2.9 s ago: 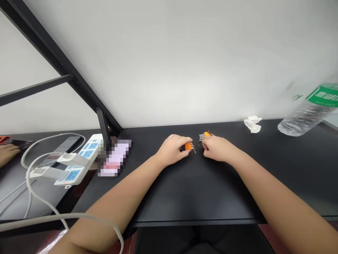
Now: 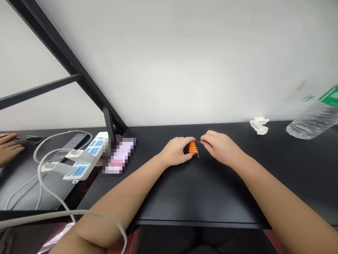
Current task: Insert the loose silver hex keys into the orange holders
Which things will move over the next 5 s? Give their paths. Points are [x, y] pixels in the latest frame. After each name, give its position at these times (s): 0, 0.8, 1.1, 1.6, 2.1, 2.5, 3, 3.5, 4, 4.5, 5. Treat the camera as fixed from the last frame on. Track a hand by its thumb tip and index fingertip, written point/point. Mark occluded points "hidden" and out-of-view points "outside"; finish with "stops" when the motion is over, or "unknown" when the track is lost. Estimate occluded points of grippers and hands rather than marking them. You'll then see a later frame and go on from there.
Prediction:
orange hex key holder: [192, 147] [194, 150] [189, 145] [180, 138] [176, 135] stops
orange hex key holder: [212, 135] [212, 135] [212, 135] [203, 142] [193, 146] [191, 148] [191, 148] [193, 149] stops
bunch of silver hex keys: [206, 137] [206, 137] [206, 137] [197, 142] [197, 143] [197, 144] [196, 145] [199, 147] [199, 148] stops
left hand: [193, 153]/[196, 140] [197, 156]/[199, 143] [190, 150]/[195, 140] [181, 141]/[184, 134] [192, 150]/[195, 145] [193, 149]/[192, 150] [192, 150]/[190, 150] [194, 151]/[193, 151] stops
right hand: [205, 142]/[203, 145] [194, 141]/[201, 146] [217, 131]/[217, 130] [206, 145]/[206, 143] [198, 151]/[199, 147] [196, 146]/[198, 149] [203, 144]/[202, 146] [204, 145]/[204, 145] [205, 147]/[204, 149] [205, 149]/[204, 148] [202, 147]/[203, 147]

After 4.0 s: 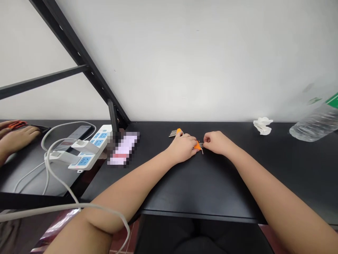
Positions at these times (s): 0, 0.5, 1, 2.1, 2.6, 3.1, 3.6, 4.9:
right hand: [207, 144]/[206, 146] [207, 146]/[206, 145] [204, 144]/[205, 144] [209, 149]/[212, 149] [210, 148]/[213, 148] [212, 152]/[215, 149] [211, 147]/[210, 145] [215, 147]/[212, 145]

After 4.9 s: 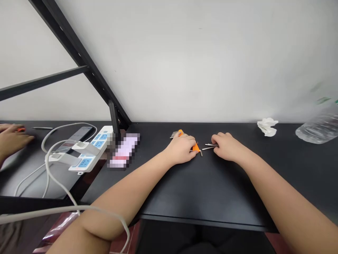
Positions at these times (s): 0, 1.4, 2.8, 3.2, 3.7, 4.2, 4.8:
orange hex key holder: [196, 147] [195, 148] [203, 145] [199, 143] [197, 144] stops
left hand: [196, 150]/[192, 151] [196, 153]/[195, 146] [201, 151]/[204, 141] [197, 147]/[200, 136] [196, 149]/[199, 139] [195, 150]/[199, 138] [195, 150]/[200, 137]
right hand: [218, 148]/[215, 147] [218, 147]/[216, 144] [207, 140]/[207, 147] [218, 135]/[217, 140] [221, 137]/[220, 139] [223, 140]/[222, 139] [224, 138]/[221, 140]

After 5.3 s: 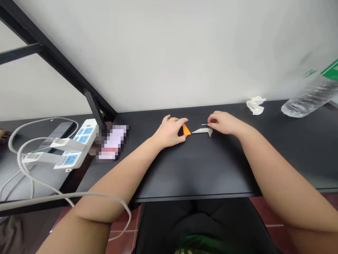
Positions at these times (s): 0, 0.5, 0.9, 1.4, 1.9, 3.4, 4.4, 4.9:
orange hex key holder: [186, 131] [186, 130] [185, 133] [183, 124] [185, 124] [183, 127] [182, 128] [187, 130]
long silver hex key: hidden hidden [198, 135] [194, 129] [193, 124] [188, 131] hidden hidden
left hand: [185, 136]/[189, 122] [184, 136]/[189, 124] [184, 137]/[189, 129] [181, 128]/[187, 121] [183, 126]/[188, 122] [183, 132]/[188, 118] [185, 133]/[186, 119] [188, 134]/[190, 123]
right hand: [210, 125]/[209, 126] [208, 133]/[208, 131] [208, 136]/[207, 137] [205, 129]/[198, 129] [204, 124]/[195, 125] [208, 132]/[207, 135] [198, 128]/[194, 131] [198, 133]/[194, 130]

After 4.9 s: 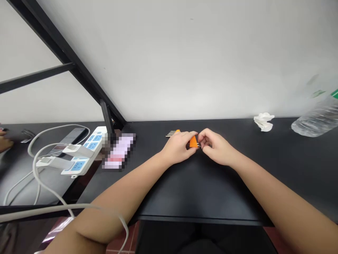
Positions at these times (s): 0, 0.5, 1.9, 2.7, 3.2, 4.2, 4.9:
silver hex key: hidden hidden [207, 143] [198, 141] [198, 143] hidden hidden
right hand: [205, 147]/[201, 143] [216, 147]/[215, 149] [212, 141]/[210, 144] [206, 142]/[204, 145] [200, 143]/[199, 143] [212, 149]/[213, 149] [209, 143]/[209, 146]

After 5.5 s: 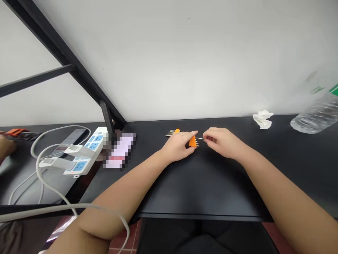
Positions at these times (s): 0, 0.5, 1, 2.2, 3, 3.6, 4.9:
small silver hex key: hidden hidden hidden [212, 139] [210, 138] [208, 140] [199, 138]
right hand: [208, 140]/[208, 144] [208, 139]/[208, 143] [205, 138]/[203, 143] [220, 143]/[220, 143] [218, 141]/[216, 142] [217, 140]/[215, 143] [207, 139]/[206, 142]

